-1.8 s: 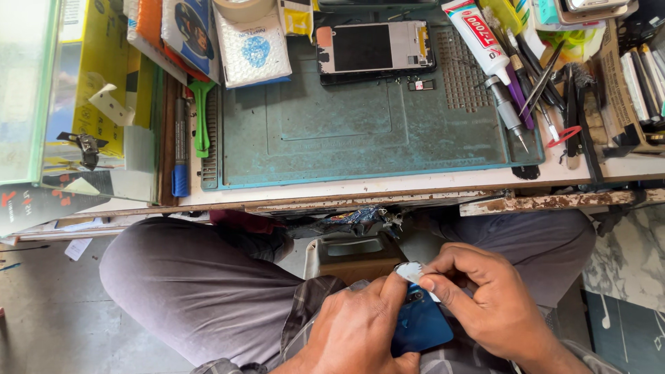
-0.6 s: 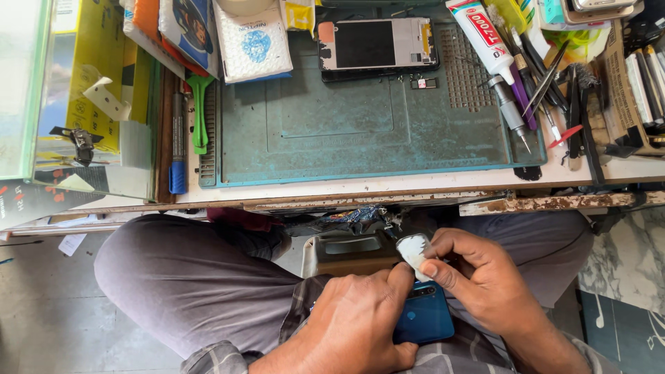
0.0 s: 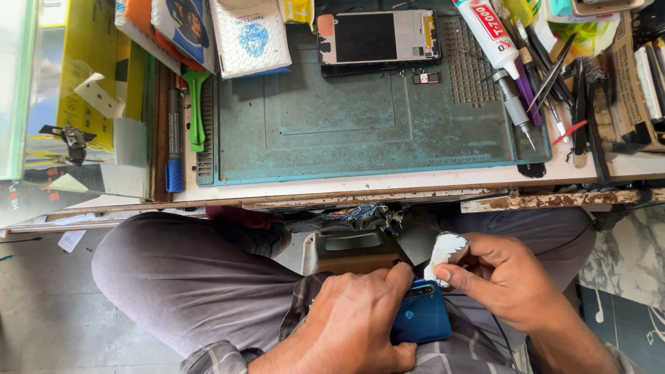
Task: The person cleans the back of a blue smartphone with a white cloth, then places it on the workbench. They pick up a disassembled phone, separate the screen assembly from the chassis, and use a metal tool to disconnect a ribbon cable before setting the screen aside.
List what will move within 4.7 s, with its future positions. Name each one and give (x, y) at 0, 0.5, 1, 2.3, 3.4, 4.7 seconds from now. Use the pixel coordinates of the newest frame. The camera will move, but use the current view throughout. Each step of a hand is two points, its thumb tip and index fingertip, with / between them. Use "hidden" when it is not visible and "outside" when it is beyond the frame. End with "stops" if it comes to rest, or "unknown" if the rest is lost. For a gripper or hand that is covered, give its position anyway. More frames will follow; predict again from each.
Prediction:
blue smartphone: (420, 315) (407, 318) (387, 329) (368, 325) (359, 313) (360, 312)
blue phone back cover: (420, 315) (407, 318) (387, 329) (368, 325) (359, 313) (360, 312)
small white pry tool: (447, 252) (430, 264) (395, 286) (382, 285) (441, 276) (419, 276)
left hand: (406, 339)/(392, 294) (404, 358)/(384, 295) (384, 357)/(359, 316) (356, 356)/(339, 313) (347, 365)/(350, 315) (348, 358)/(361, 307)
right hand: (446, 274)/(443, 269) (427, 283)/(426, 275) (401, 299)/(396, 290) (389, 296)/(388, 289) (422, 296)/(422, 294) (424, 284)/(418, 286)

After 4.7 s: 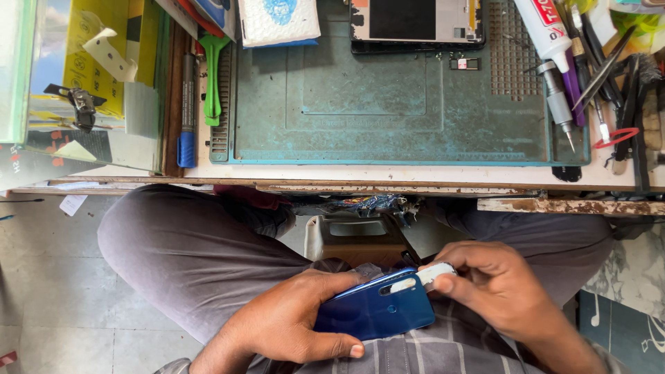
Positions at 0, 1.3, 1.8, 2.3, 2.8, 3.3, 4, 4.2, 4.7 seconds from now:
blue smartphone: (374, 306) (361, 305) (373, 278) (382, 260) (385, 272) (377, 268) (351, 249) (342, 236) (346, 206)
blue phone back cover: (374, 306) (361, 305) (373, 278) (382, 260) (385, 272) (377, 268) (351, 249) (342, 236) (346, 206)
small white pry tool: (434, 273) (433, 297) (439, 264) (436, 250) (467, 237) (447, 237) (410, 280) (409, 277) (391, 278)
left hand: (361, 354)/(374, 301) (343, 319)/(365, 284) (355, 286)/(370, 257) (327, 236)/(394, 223) (346, 265)/(404, 245) (329, 258)/(402, 244) (290, 222)/(377, 203) (271, 216)/(361, 184) (262, 209)/(354, 147)
right hand: (440, 282)/(433, 283) (439, 313)/(438, 309) (443, 285)/(434, 279) (434, 267)/(430, 264) (483, 241)/(477, 224) (446, 252)/(452, 222) (406, 292)/(406, 278) (407, 292)/(405, 273) (393, 286)/(385, 283)

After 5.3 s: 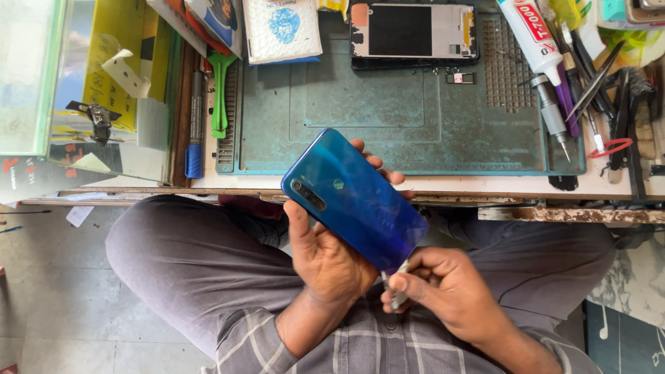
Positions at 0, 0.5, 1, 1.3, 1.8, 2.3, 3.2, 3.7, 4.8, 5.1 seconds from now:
blue smartphone: (354, 201) (374, 205) (407, 252) (389, 258) (378, 266) (379, 266) (380, 265) (403, 259) (390, 254) (389, 252)
blue phone back cover: (354, 201) (374, 205) (407, 252) (389, 258) (378, 266) (379, 266) (392, 273) (433, 273) (425, 281) (436, 282)
small white pry tool: (398, 283) (452, 229) (486, 197) (435, 207) (422, 261) (418, 273) (448, 228) hidden hidden hidden
left hand: (277, 205)/(355, 146) (278, 198)/(353, 154) (332, 247)/(389, 194) (387, 268)/(360, 182) (383, 281)/(360, 199) (385, 279)/(363, 198) (364, 272)/(384, 220) (413, 317)/(399, 214) (389, 272)/(380, 211) (392, 274)/(374, 202)
right hand: (397, 280)/(392, 283) (448, 242)/(441, 240) (489, 214)/(489, 194) (453, 225)/(448, 211) (423, 265)/(422, 265) (416, 273)/(425, 283) (451, 247)/(444, 224) (470, 272)/(455, 213) (450, 261)/(439, 210) (453, 243)/(448, 211)

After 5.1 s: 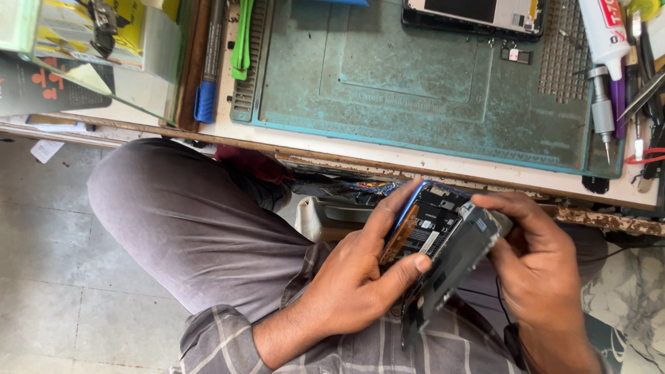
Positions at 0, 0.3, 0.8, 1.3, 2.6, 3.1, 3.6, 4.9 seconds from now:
blue smartphone: (421, 237) (426, 239) (399, 227) (378, 235) (368, 228) (376, 223) (391, 277) (449, 133)
blue phone back cover: (453, 272) (454, 254) (423, 249) (417, 255) (407, 249) (415, 252) (413, 296) (483, 132)
small white pry tool: hidden hidden (457, 215) (437, 260) (437, 300) hidden hidden hidden
left hand: (423, 261)/(409, 180) (451, 303)/(445, 210) (418, 264)/(416, 242) (415, 266)/(420, 240) (399, 251)/(400, 231) (406, 246)/(411, 220) (415, 290)/(438, 257) (415, 196)/(401, 45)
right hand: (479, 234)/(480, 200) (474, 226)/(480, 190) (463, 225)/(463, 205) (439, 267)/(440, 261) (437, 308)/(426, 296) outside (447, 316)/(425, 266) (477, 186)/(533, 117)

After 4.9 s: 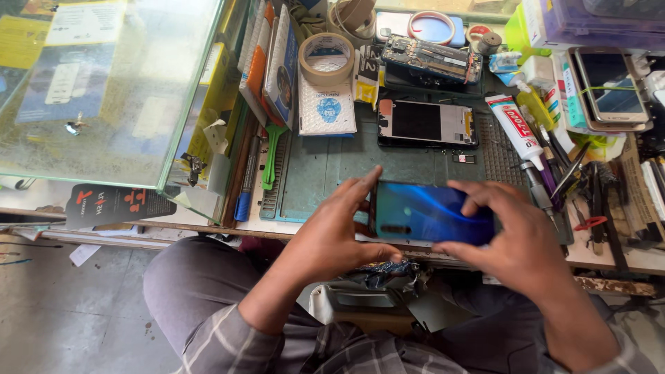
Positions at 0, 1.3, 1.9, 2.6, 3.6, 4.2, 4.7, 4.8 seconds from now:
blue smartphone: (426, 215) (416, 204) (416, 199) stops
blue phone back cover: (434, 214) (420, 179) (418, 166) (419, 178) (417, 204) (417, 203) (437, 198) (433, 187)
left hand: (396, 260)/(374, 167) (380, 225)/(377, 137) (378, 220)/(375, 129) (388, 203)/(375, 156) (381, 205)/(386, 186) (382, 210)/(380, 198) (389, 186)/(384, 183) (390, 171)/(390, 170)
right hand: (442, 251)/(465, 202) (443, 199)/(444, 174) (454, 175)/(447, 158) (438, 205)/(435, 171) (458, 229)/(452, 215) (480, 209)/(455, 196) (477, 145)/(447, 157) (478, 169)/(450, 159)

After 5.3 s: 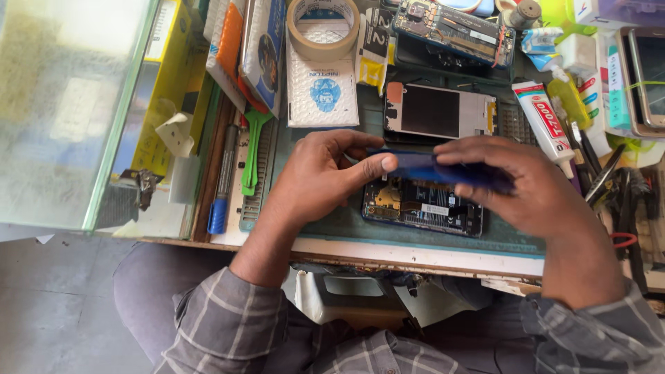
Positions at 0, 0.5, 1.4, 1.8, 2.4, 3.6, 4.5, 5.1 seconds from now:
blue phone back cover: (439, 169) (436, 168) (428, 158) (437, 158) (442, 156) (439, 148) (438, 148) (430, 157)
left hand: (394, 163)/(379, 145) (383, 163)/(375, 150) (355, 202)/(350, 193) (373, 249)/(379, 198) (380, 251)/(381, 200) (367, 226)/(359, 157) (368, 218)/(362, 154) (364, 166)/(341, 142)
right hand: (453, 195)/(439, 162) (443, 185)/(435, 156) (455, 171)/(456, 156) (459, 169)/(465, 156) (464, 167)/(470, 157) (465, 160)/(474, 136) (467, 160)/(477, 138) (460, 162)/(473, 148)

